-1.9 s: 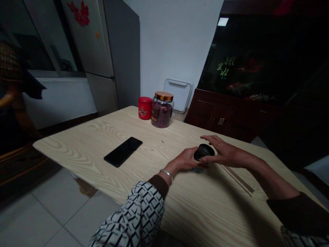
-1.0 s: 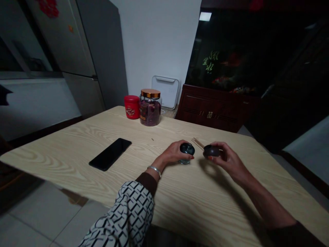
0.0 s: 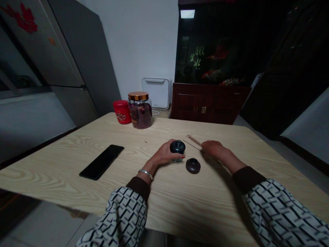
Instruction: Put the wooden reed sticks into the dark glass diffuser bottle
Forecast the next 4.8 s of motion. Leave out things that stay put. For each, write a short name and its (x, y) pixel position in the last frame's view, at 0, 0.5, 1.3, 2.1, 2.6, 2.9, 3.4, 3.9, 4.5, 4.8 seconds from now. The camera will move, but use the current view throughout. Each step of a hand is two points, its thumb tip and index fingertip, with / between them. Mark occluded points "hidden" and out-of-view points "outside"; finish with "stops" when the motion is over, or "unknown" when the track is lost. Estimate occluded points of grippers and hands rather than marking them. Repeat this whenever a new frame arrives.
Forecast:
wooden reed stick: (205, 152) (209, 106) (183, 118) stops
wooden reed stick: hidden hidden hidden (208, 150) (206, 141) (222, 102) (200, 109) (181, 119) stops
right hand: (202, 153)/(201, 151) (202, 117)/(203, 118) (180, 135)/(181, 135) (206, 149)/(206, 149) (206, 139)/(207, 141) (215, 111)/(218, 110) (192, 120)/(196, 118) (186, 128)/(188, 130) (203, 149)/(203, 148) (203, 150)/(203, 148)

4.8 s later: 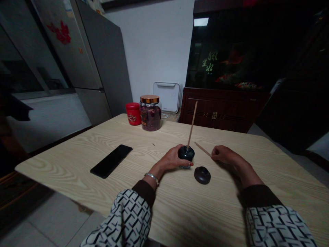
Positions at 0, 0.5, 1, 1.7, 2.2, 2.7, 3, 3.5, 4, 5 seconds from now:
wooden reed stick: (217, 158) (221, 141) (220, 113) (203, 126) stops
wooden reed stick: hidden hidden hidden hidden hidden (217, 154) (237, 113) (208, 122) (208, 131) (208, 131)
right hand: (214, 158)/(214, 156) (217, 139)/(220, 141) (209, 121)/(213, 122) (196, 139)/(198, 141) unknown

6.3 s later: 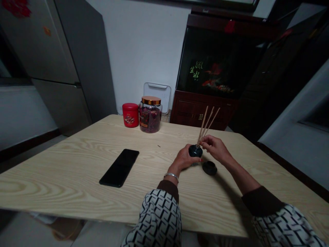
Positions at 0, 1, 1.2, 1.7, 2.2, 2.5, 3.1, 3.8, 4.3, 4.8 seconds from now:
dark glass diffuser bottle: (195, 154) (195, 153) (195, 154) (196, 154) (196, 154) (196, 154) (196, 147) (211, 145) stops
wooden reed stick: hidden (216, 145) (232, 128) (222, 123) (205, 126) (205, 121) stops
left hand: (202, 161)/(195, 148) (203, 161)/(195, 148) (203, 161)/(196, 148) (203, 161)/(195, 148) (202, 161)/(195, 149) (203, 161)/(195, 149) (197, 158)/(188, 142) (242, 105)/(218, 64) (234, 124)/(208, 81) (205, 128)/(194, 105)
right hand: (200, 143)/(201, 143) (221, 152)/(221, 154) (224, 136)/(225, 138) (209, 135)/(211, 137) (201, 144)/(201, 145) (203, 146)/(203, 148) (195, 147)/(195, 139) (313, 104)/(302, 70) outside/(315, 84) (260, 126)/(246, 108)

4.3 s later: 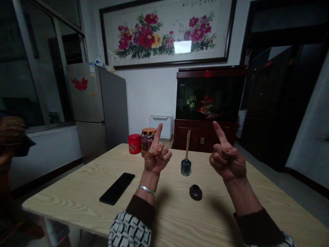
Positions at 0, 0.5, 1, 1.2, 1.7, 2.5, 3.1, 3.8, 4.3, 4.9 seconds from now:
dark round bottle cap: (195, 192) (195, 192) (195, 192) (195, 192) (195, 192) (198, 181) (187, 162) stops
wooden reed stick: (188, 144) (188, 144) (188, 144) (189, 145) (210, 161) hidden hidden hidden hidden hidden
wooden reed stick: (188, 144) (188, 144) (188, 144) (189, 145) (210, 161) hidden hidden hidden hidden hidden
wooden reed stick: (188, 144) (188, 144) (188, 144) (189, 145) (209, 161) hidden hidden hidden hidden hidden
wooden reed stick: (188, 144) (188, 144) (188, 144) (189, 145) (209, 161) hidden hidden hidden hidden hidden
wooden reed stick: (188, 144) (188, 144) (188, 144) (187, 145) (207, 160) hidden hidden hidden hidden hidden
wooden reed stick: (188, 144) (188, 144) (188, 144) (189, 145) (209, 161) hidden hidden hidden hidden hidden
left hand: (163, 150)/(161, 125) (169, 152)/(167, 136) (188, 175)/(180, 160) (189, 175)/(184, 161) (190, 176)/(186, 165) stops
right hand: (224, 149)/(216, 124) (210, 149)/(204, 136) (182, 165)/(183, 161) (183, 160)/(182, 161) (212, 166)/(215, 170) (196, 187)/(191, 176) (185, 163)/(189, 160) (182, 167)/(185, 159) (188, 164)/(189, 157) (190, 156)/(190, 152)

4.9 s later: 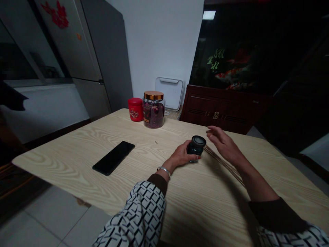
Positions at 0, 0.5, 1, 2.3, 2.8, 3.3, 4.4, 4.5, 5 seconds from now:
dark round bottle cap: (198, 142) (199, 141) (199, 143) (207, 145) (202, 142) (199, 142) (198, 142) (199, 144) (201, 143)
left hand: (201, 158)/(197, 143) (200, 158)/(198, 144) (196, 163)/(190, 143) (181, 119)/(181, 145) (201, 156)/(195, 141) (201, 159)/(196, 148) stops
right hand: (209, 135)/(208, 128) (199, 146)/(197, 137) (204, 150)/(205, 141) (256, 124)/(242, 152) (198, 140)/(202, 139) (200, 150)/(191, 138) (195, 148)/(196, 139) (197, 153)/(190, 136) (204, 151)/(192, 141)

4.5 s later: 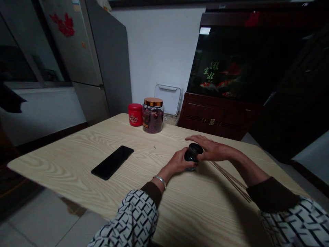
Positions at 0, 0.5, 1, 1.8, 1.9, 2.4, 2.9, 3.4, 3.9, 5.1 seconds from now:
dark round bottle cap: (195, 149) (197, 147) (195, 147) (204, 171) (203, 174) stops
wooden reed stick: hidden hidden hidden hidden hidden hidden (224, 170) (231, 128) (224, 121) (194, 129)
right hand: (193, 157)/(187, 141) (200, 155)/(189, 146) (191, 152)/(195, 147) (202, 176)/(208, 169) (201, 180)/(206, 172) (224, 170)/(225, 172) (224, 170)/(224, 173) (220, 136)/(221, 137) (211, 132)/(213, 132) (217, 164)/(217, 165)

